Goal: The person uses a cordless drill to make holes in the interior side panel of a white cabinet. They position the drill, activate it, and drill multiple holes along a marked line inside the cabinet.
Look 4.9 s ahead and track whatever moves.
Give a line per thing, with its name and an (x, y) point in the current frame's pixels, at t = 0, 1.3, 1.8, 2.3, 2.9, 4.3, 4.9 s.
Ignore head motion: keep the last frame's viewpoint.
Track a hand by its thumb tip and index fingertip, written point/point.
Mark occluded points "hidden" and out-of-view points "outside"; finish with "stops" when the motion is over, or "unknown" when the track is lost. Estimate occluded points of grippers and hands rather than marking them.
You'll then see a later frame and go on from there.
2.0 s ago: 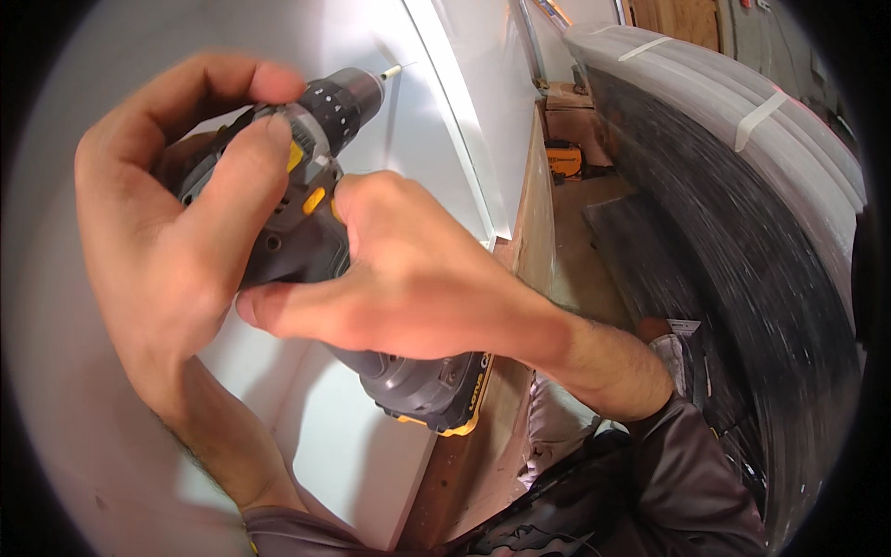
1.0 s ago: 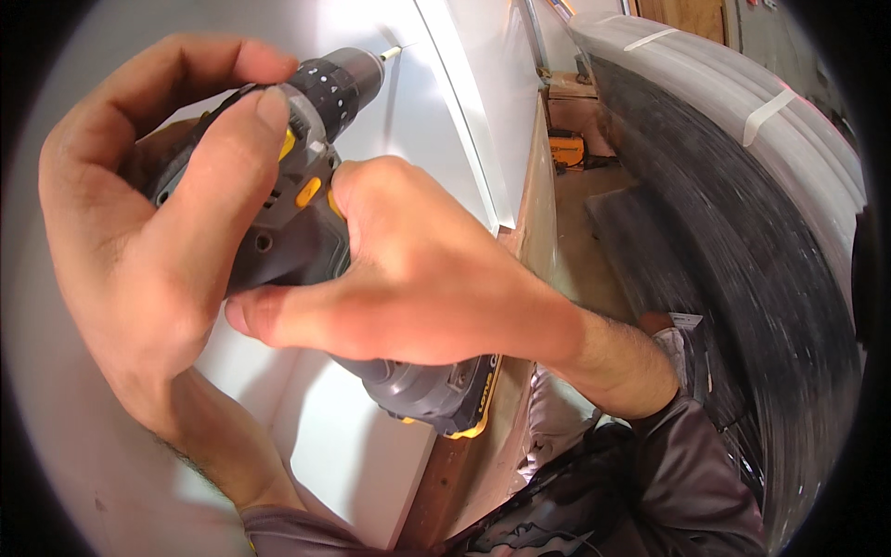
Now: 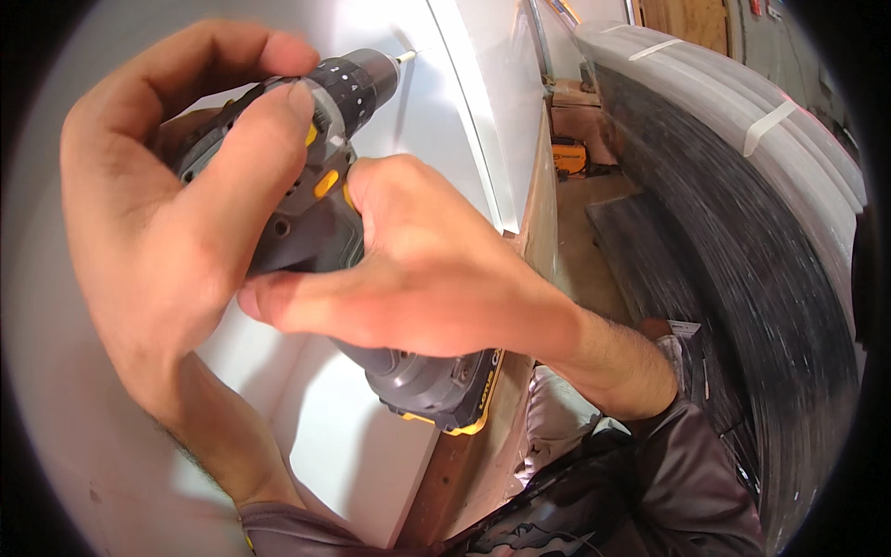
gray and yellow cordless drill: (315, 207) (250, 300) (480, 308) (762, 296) (721, 300) (652, 311) (640, 281)
left hand: (274, 101)/(281, 85) (289, 93)/(294, 105) (296, 103)/(300, 115) (564, 171)/(578, 125) (585, 219)/(592, 195) (602, 160)/(599, 211) (636, 181)/(612, 183)
right hand: (275, 290)/(319, 286) (221, 373)/(276, 327) (496, 500)/(402, 280) (802, 334)/(722, 271) (760, 315)/(689, 282) (612, 352)/(634, 280) (596, 328)/(622, 273)

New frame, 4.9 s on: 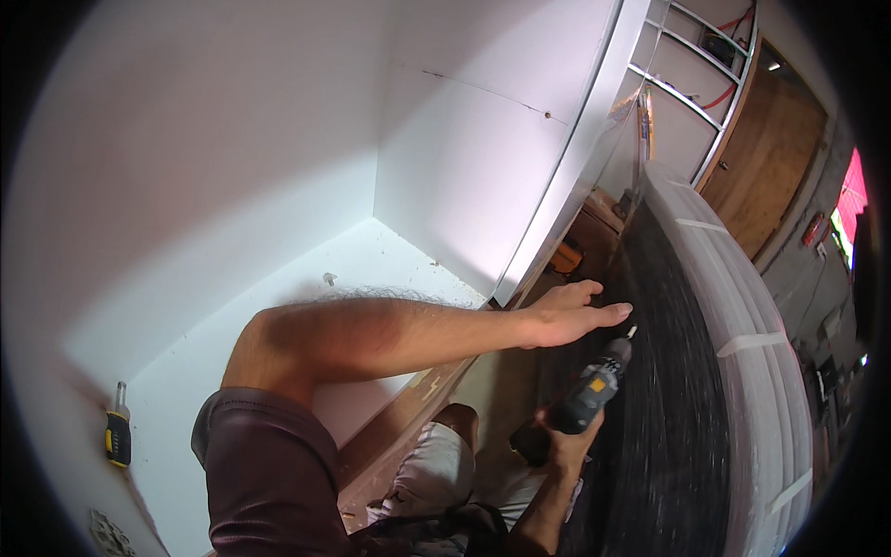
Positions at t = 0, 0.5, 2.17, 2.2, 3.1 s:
gray and yellow cordless drill: (585, 397) (596, 339) (465, 205) (466, 207) (461, 198)
left hand: (630, 321)/(604, 309) outside/(750, 236) (519, 286)/(526, 93) (516, 286)/(526, 94) (518, 270)/(526, 89)
right hand: (531, 416)/(571, 383) (419, 418)/(537, 303) (326, 258)/(389, 185) (325, 262)/(388, 187) (331, 246)/(380, 192)

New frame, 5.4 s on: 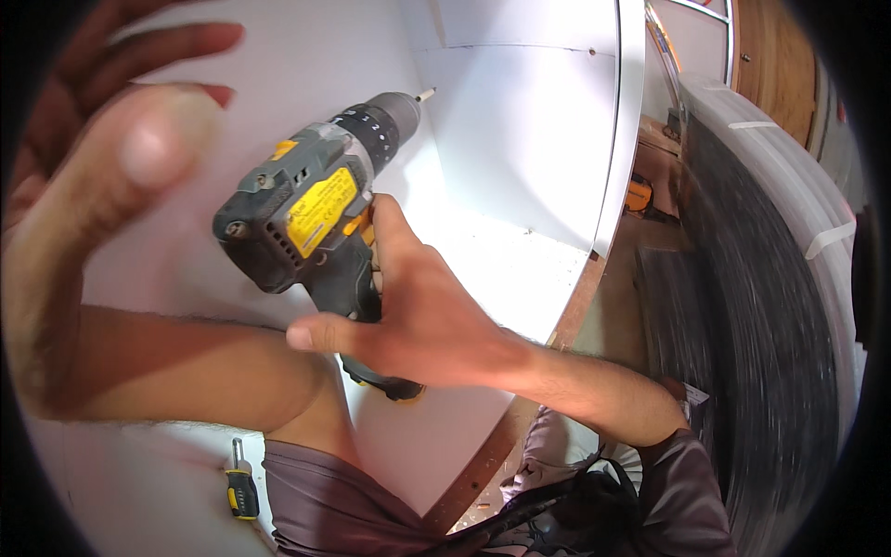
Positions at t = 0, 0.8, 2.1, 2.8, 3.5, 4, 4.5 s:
gray and yellow cordless drill: (329, 244) (309, 162) (309, 158) (302, 169) (286, 171) (295, 169) (298, 168)
left hand: (142, 31)/outside (324, 109)/(337, 51) (335, 147)/(332, 65) (295, 140)/(335, 60) (275, 137)/(310, 58) (286, 136)/(323, 58) (291, 134)/(333, 57)
right hand: (303, 325)/(349, 237) (259, 203)/(330, 156) (256, 201)/(292, 173) (249, 212)/(311, 160) (254, 207)/(310, 162) (262, 204)/(318, 162) (261, 203)/(317, 165)

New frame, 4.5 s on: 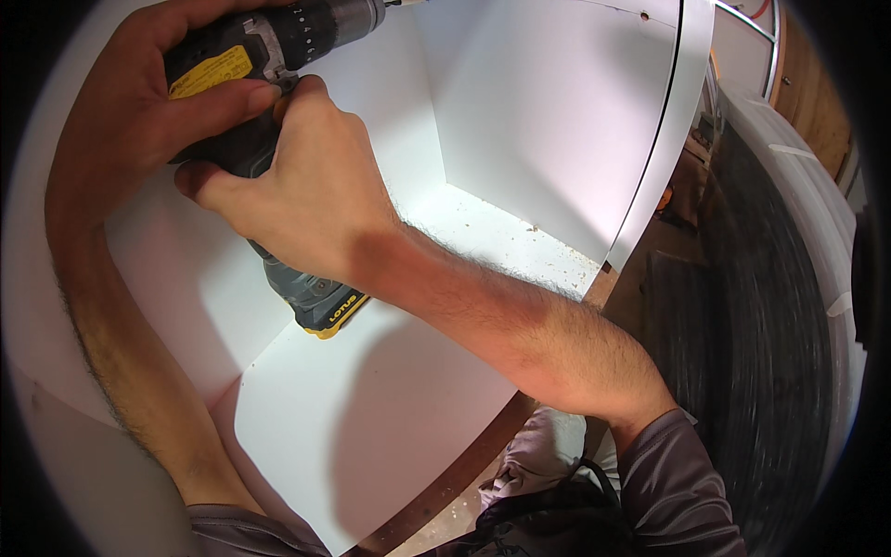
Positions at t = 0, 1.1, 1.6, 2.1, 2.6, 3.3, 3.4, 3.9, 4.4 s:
gray and yellow cordless drill: (246, 139) (243, 129) (249, 130) (250, 128) (250, 128) stops
left hand: (237, 100)/(293, 5) (235, 19)/(266, 6) (251, 16)/(270, 7) (260, 12)/(273, 8) (252, 7)/(268, 9) outside outside outside (186, 5)/outside
right hand: (199, 185)/(279, 133) (199, 180)/(246, 168) (204, 181)/(252, 162) (203, 180)/(253, 158) (213, 185)/(258, 151) (204, 174)/(252, 152) (212, 171)/(257, 152) (211, 169)/(242, 148) (217, 172)/(251, 148)

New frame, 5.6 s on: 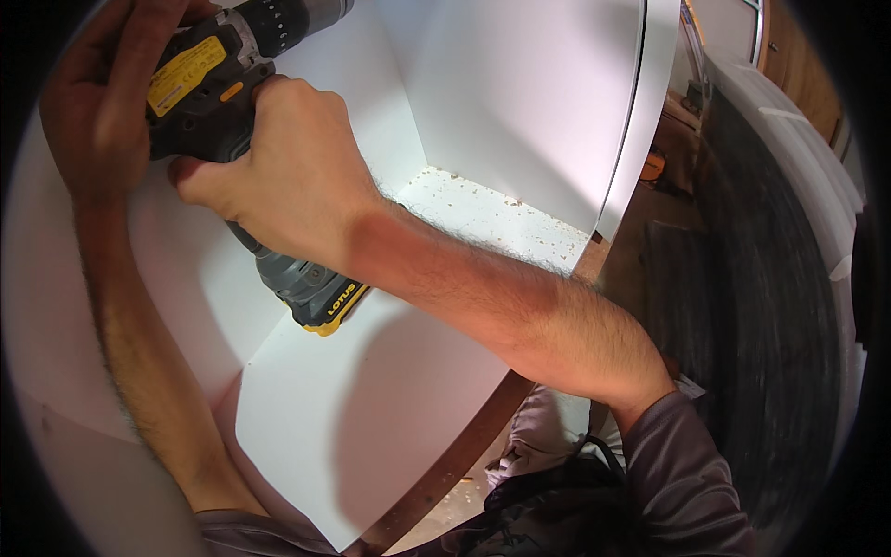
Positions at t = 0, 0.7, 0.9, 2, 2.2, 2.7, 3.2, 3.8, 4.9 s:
left hand: (156, 13)/(187, 6) (131, 17)/(164, 4) (141, 16)/(173, 0) outside/(185, 29) outside/(198, 25) outside/(206, 17) (159, 28)/(188, 8) (182, 21)/(207, 9) (154, 10)/(178, 5)
right hand: (198, 180)/(230, 152) (191, 180)/(226, 154) (199, 176)/(235, 149) (193, 181)/(233, 155) (193, 178)/(229, 152) (199, 179)/(229, 152) (200, 189)/(243, 158) stops

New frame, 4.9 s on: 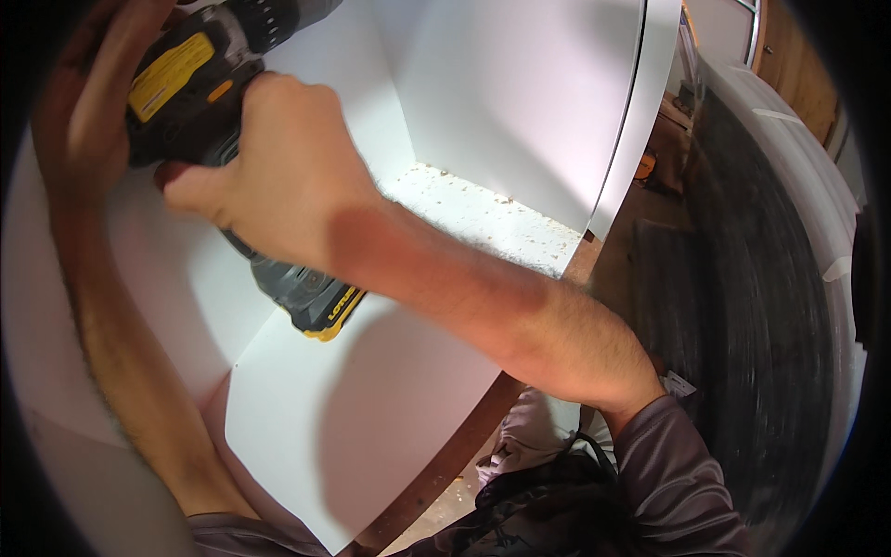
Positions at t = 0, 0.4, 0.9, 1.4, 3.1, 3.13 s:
gray and yellow cordless drill: (212, 120) (226, 118) (210, 127) (221, 113) (676, 362) (662, 359)
left hand: outside outside outside/(200, 5) (146, 1)/outside (403, 58)/outside (402, 55)/outside
right hand: (186, 192)/(236, 156) (197, 177)/(237, 155) (191, 189)/(236, 167) (190, 187)/(233, 158) (650, 402)/(662, 356) (642, 397)/(653, 353)

